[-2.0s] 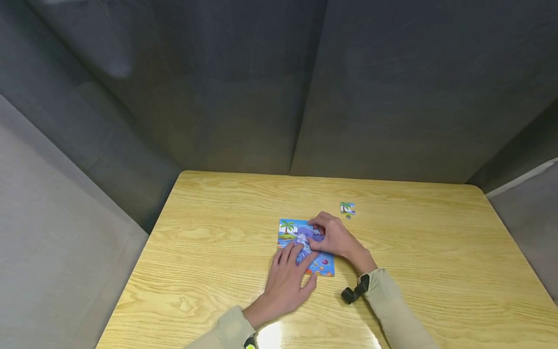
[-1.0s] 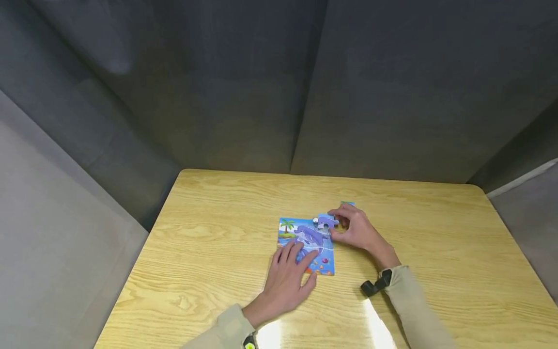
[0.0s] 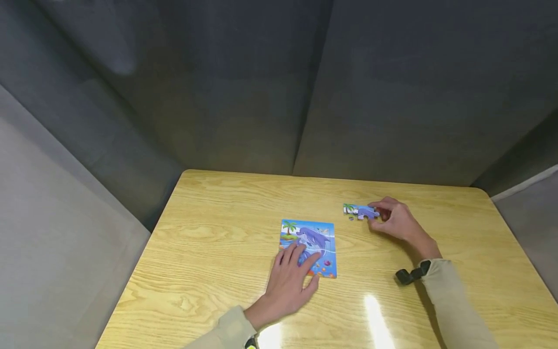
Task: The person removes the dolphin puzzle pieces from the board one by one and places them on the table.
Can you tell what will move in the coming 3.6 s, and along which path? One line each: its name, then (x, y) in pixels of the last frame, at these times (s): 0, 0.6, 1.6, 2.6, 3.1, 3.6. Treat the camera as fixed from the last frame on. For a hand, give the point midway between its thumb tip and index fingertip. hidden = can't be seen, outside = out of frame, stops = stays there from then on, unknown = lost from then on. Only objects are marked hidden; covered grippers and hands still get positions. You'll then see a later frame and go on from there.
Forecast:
right hand: (375, 213) (378, 213) (379, 211) (343, 226) (332, 232) (331, 231)

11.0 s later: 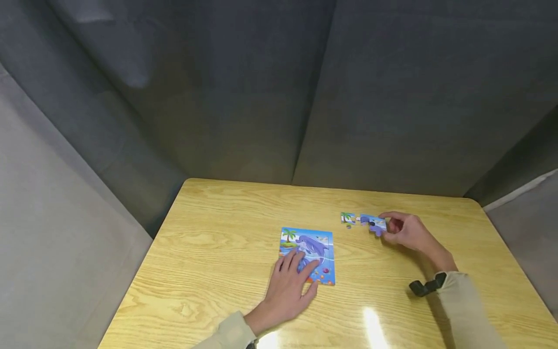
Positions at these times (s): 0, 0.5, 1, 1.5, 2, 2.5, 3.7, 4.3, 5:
right hand: (386, 226) (395, 225) (395, 224) (395, 224) (391, 220) (340, 237) (306, 248) stops

